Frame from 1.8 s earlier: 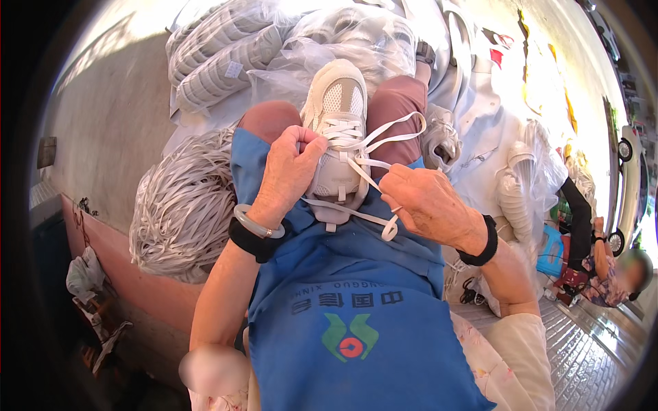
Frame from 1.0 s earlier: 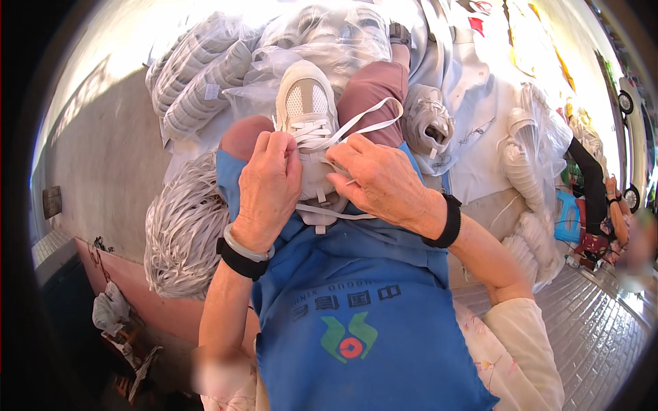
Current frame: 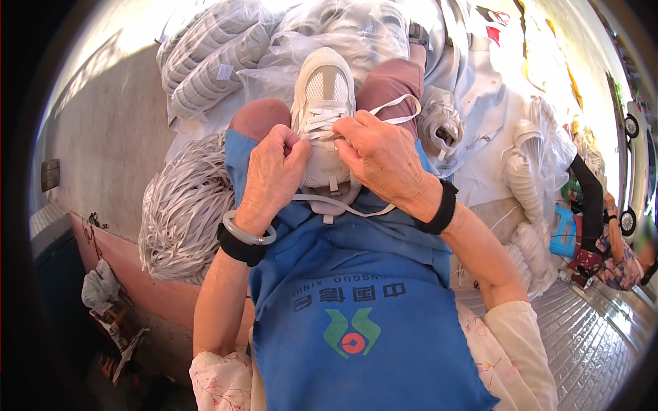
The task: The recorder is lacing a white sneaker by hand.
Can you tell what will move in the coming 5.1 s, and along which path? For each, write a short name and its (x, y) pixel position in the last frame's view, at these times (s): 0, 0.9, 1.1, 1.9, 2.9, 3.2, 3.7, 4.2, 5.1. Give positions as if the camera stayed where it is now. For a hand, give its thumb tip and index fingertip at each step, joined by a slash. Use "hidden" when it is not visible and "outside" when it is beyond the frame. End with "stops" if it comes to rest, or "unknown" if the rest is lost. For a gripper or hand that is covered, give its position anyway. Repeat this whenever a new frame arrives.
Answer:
flat white shoelace: (334, 125) (334, 127) (349, 138) (353, 140) (340, 130) (349, 142) (329, 128) (336, 132) (330, 129)
left hand: (304, 142)/(293, 148) (312, 136)/(298, 149) (316, 144)/(299, 158) (316, 164)/(314, 153) (315, 133)/(313, 127) (305, 139)/(299, 139) (310, 143)/(310, 137) (301, 140)/(295, 137) (299, 146)/(303, 135)
right hand: (344, 145)/(344, 135) (339, 154)/(350, 151) (368, 140)/(382, 146) (411, 132)/(399, 139) (348, 161)/(364, 169) (391, 122)/(401, 128) (342, 144)/(340, 137) (352, 148)/(356, 145) (339, 150)/(338, 145)

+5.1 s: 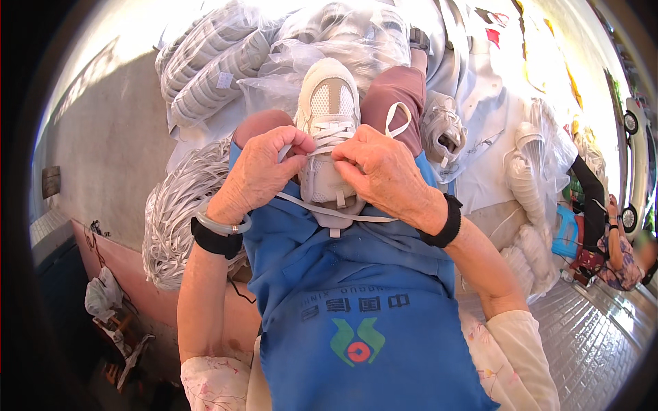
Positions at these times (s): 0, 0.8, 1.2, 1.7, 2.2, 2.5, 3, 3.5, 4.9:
flat white shoelace: (334, 143) (330, 135) (330, 126) (346, 154) (352, 156) (353, 156) (348, 156) (358, 155) (349, 154)
left hand: (304, 160)/(307, 149) (307, 151)/(300, 152) (310, 154)/(308, 154) (316, 151)/(303, 166) (307, 171)/(298, 176) (309, 180)/(306, 175) (294, 173)/(302, 159) (307, 177)/(323, 165) (362, 204)/(371, 207)
right hand: (344, 165)/(342, 160) (329, 167)/(335, 164) (330, 161)/(335, 158) (359, 185)/(365, 169) (382, 177)/(382, 174) (382, 191)/(386, 179) (364, 204)/(369, 189) (394, 152)/(400, 152) (357, 192)/(355, 169)

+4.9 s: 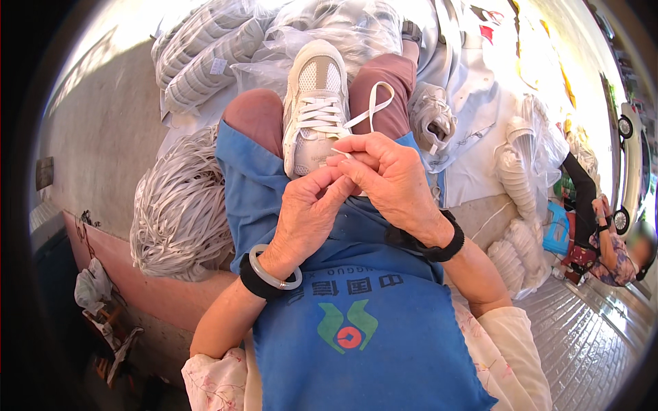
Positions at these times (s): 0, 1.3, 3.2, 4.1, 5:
flat white shoelace: (337, 127) (327, 122) (328, 120) (345, 130) (326, 121)
left hand: (349, 176)/(358, 182) (317, 156)/(333, 166) (318, 131)/(300, 136) (305, 174)/(317, 192) (315, 161)/(329, 167)
right hand: (344, 165)/(343, 143) (347, 130)/(344, 125) (335, 129)/(354, 136) (378, 107)/(382, 109) (340, 138)/(336, 132)

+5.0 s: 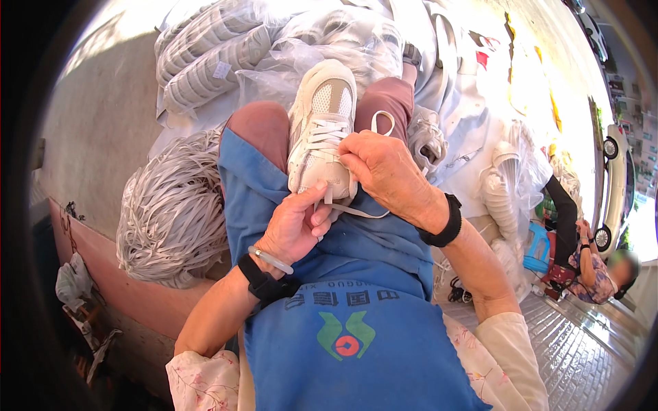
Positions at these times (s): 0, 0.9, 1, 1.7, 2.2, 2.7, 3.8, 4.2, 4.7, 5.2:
flat white shoelace: (333, 142) (328, 141) (327, 140) (328, 136) (325, 134) (336, 152) (316, 157) (313, 158) (323, 157) (321, 156)
left hand: (319, 179)/(331, 186) (321, 186)/(332, 194) (321, 187)/(332, 196) (325, 184)/(337, 198) (329, 187)/(337, 194) (302, 201)/(316, 229) (80, 334)/(101, 346) (117, 233)/(138, 220) (106, 225)/(112, 194) (82, 219)/(92, 187)
right hand: (346, 160)/(342, 153) (352, 160)/(344, 155) (351, 160)/(342, 153) (348, 158)/(340, 149) (333, 163)/(334, 158) (270, 192)/(277, 189) (342, 189)/(354, 169) (342, 162)/(344, 156) (347, 156)/(346, 165) (341, 157)/(350, 160)

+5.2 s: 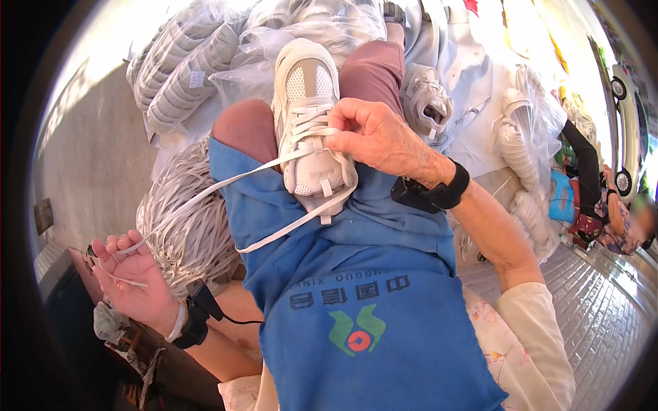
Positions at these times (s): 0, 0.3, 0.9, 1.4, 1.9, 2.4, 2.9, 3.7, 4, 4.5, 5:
flat white shoelace: (304, 148) (309, 146) (315, 140) (317, 140) (314, 142) (310, 146) (308, 143) (306, 141) (307, 138) (317, 133) (311, 131)
left hand: (96, 273)/(95, 242) (146, 218)/(164, 199) (287, 165)/(279, 157) (290, 164)/(282, 166) (282, 166)/(279, 163) (263, 176)/(257, 178) (261, 178)/(250, 180) (248, 149)/(244, 137) (294, 153)/(293, 136) (302, 155)/(303, 139) (289, 158)/(297, 151)
right hand: (329, 143)/(340, 144) (344, 132)/(353, 129) (354, 153)/(342, 137) (355, 136)/(343, 128) (354, 134)/(345, 124) (344, 141)/(339, 135) (342, 137)/(338, 131) (332, 161)/(338, 147) (332, 157)/(336, 146) (344, 162)/(343, 154) (337, 157)/(337, 149)

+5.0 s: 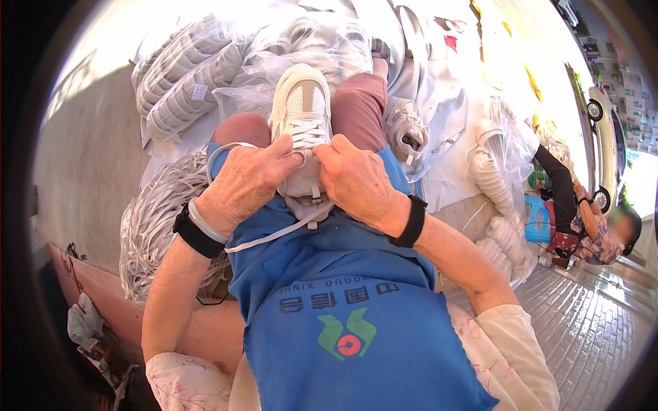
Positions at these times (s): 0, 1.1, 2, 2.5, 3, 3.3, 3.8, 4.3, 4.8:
flat white shoelace: (305, 144) (316, 155) (314, 155) (314, 154) (311, 153) (307, 153) (304, 151) (310, 151) (313, 148)
left hand: (284, 165)/(292, 160) (128, 217)/(121, 189) (263, 168)/(260, 167) (266, 164)/(265, 163) (272, 156)/(270, 160) (265, 151)/(266, 156) (267, 164)/(269, 159) (270, 167)/(273, 164) (267, 157)/(270, 151)
right hand: (326, 169)/(327, 161) (398, 144)/(401, 147) (282, 226)/(276, 213) (270, 225)/(261, 219) (347, 151)/(349, 153) (341, 153)/(343, 155) (328, 153)/(333, 152) (329, 176)/(337, 166) (336, 178)/(333, 163)

